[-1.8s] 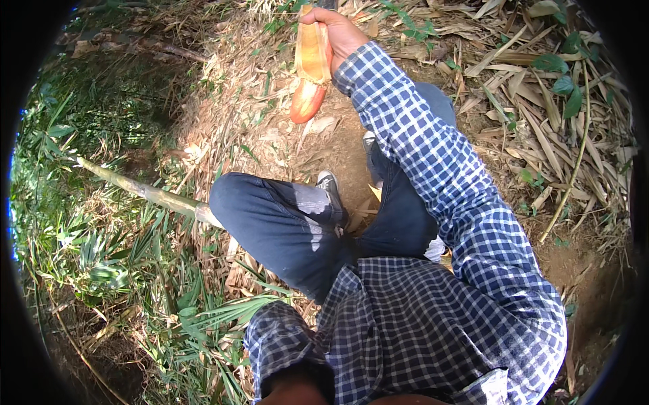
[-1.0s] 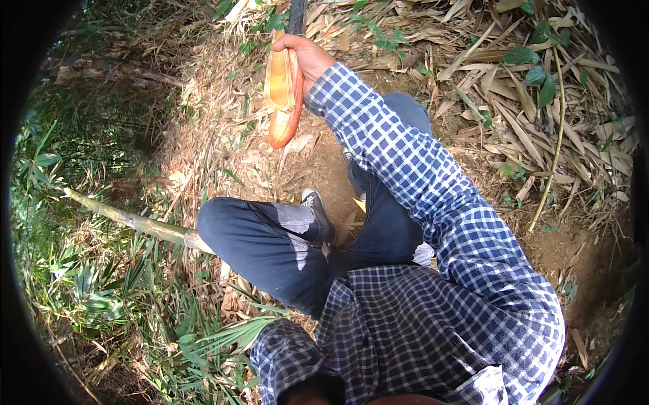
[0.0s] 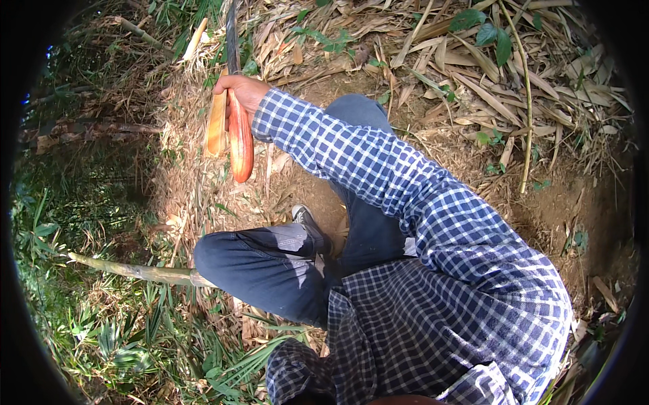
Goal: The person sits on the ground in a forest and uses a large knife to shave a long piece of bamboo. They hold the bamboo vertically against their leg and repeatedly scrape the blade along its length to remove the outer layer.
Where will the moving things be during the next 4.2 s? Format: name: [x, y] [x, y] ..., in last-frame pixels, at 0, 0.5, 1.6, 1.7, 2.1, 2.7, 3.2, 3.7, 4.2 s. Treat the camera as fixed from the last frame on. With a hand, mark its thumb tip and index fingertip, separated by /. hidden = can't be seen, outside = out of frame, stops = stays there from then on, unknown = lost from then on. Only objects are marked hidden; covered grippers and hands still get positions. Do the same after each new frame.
large knife with orange handle: [234, 71] [232, 70] [237, 70] [236, 71] [237, 72] [172, 164] [244, 251] [231, 206] [250, 230]
split bamboo strip: [218, 106] [214, 106] [220, 106] [219, 107] [223, 107] [200, 187] [210, 245] [217, 244] [216, 243]
left hand: [270, 359]/[234, 327] [274, 353]/[238, 320] [286, 350]/[249, 320] [287, 349]/[251, 319] [293, 348]/[253, 318] [234, 224]/[240, 216] [238, 271]/[250, 268] [238, 268]/[253, 271] [239, 271]/[255, 275]
right hand: [214, 89]/[216, 98] [213, 86]/[214, 95] [217, 87]/[216, 96] [218, 87]/[217, 97] [218, 89]/[217, 95] [198, 191]/[202, 176] [261, 234]/[259, 217] [262, 203]/[258, 187] [265, 205]/[259, 195]

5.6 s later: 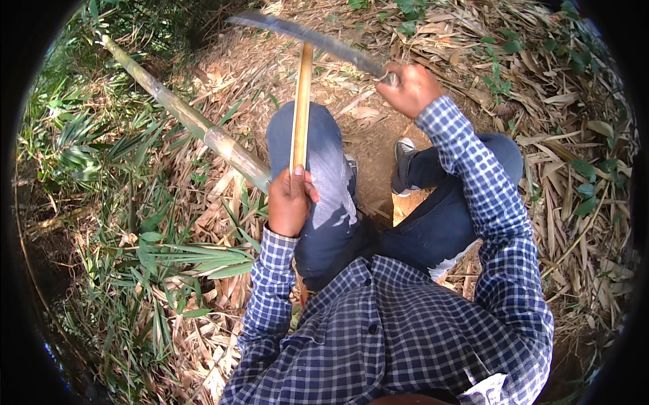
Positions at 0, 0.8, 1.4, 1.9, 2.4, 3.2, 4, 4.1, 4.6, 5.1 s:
large knife with orange handle: [347, 55] [321, 127] [323, 99] [324, 103] [348, 47] [319, 140] [332, 74] [329, 76] [326, 91] [314, 142]
right hand: [382, 84]/[390, 81] [351, 137]/[358, 120] [351, 112]/[358, 102] [353, 99]/[358, 89] [366, 72]/[373, 63] [348, 136]/[349, 122] [353, 96]/[358, 88] [352, 93]/[355, 83] [357, 91]/[361, 82] [343, 143]/[349, 127]

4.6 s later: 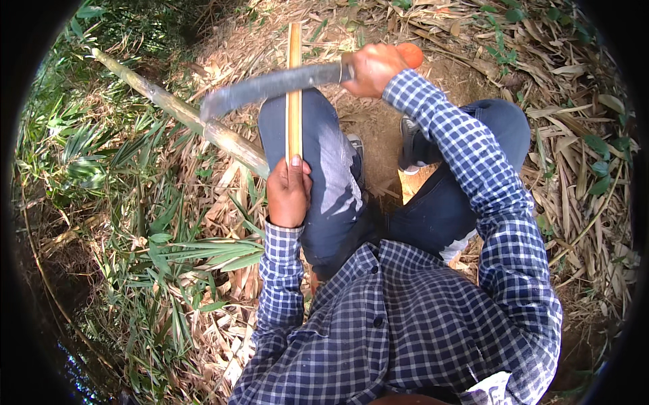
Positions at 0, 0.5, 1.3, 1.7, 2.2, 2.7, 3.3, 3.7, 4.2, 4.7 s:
large knife with orange handle: [314, 75] [308, 130] [305, 106] [305, 117] [308, 84] [304, 76] [309, 66] [306, 76] [333, 19] [339, 13]
left hand: [295, 158]/[307, 174] [289, 152]/[303, 166] [291, 150]/[304, 165] [292, 155]/[304, 171] [293, 155]/[305, 170] [294, 152]/[306, 168] [296, 151]/[308, 168] [296, 156]/[306, 174] [296, 158]/[307, 174] [303, 151]/[317, 153]
right hand: [347, 72]/[351, 62] [338, 127]/[343, 109] [334, 114]/[336, 95] [335, 113]/[345, 100] [335, 89]/[338, 75] [332, 93]/[335, 80] [337, 77]/[339, 64] [339, 74]/[341, 60] [353, 43]/[364, 40] [330, 39]/[333, 52]

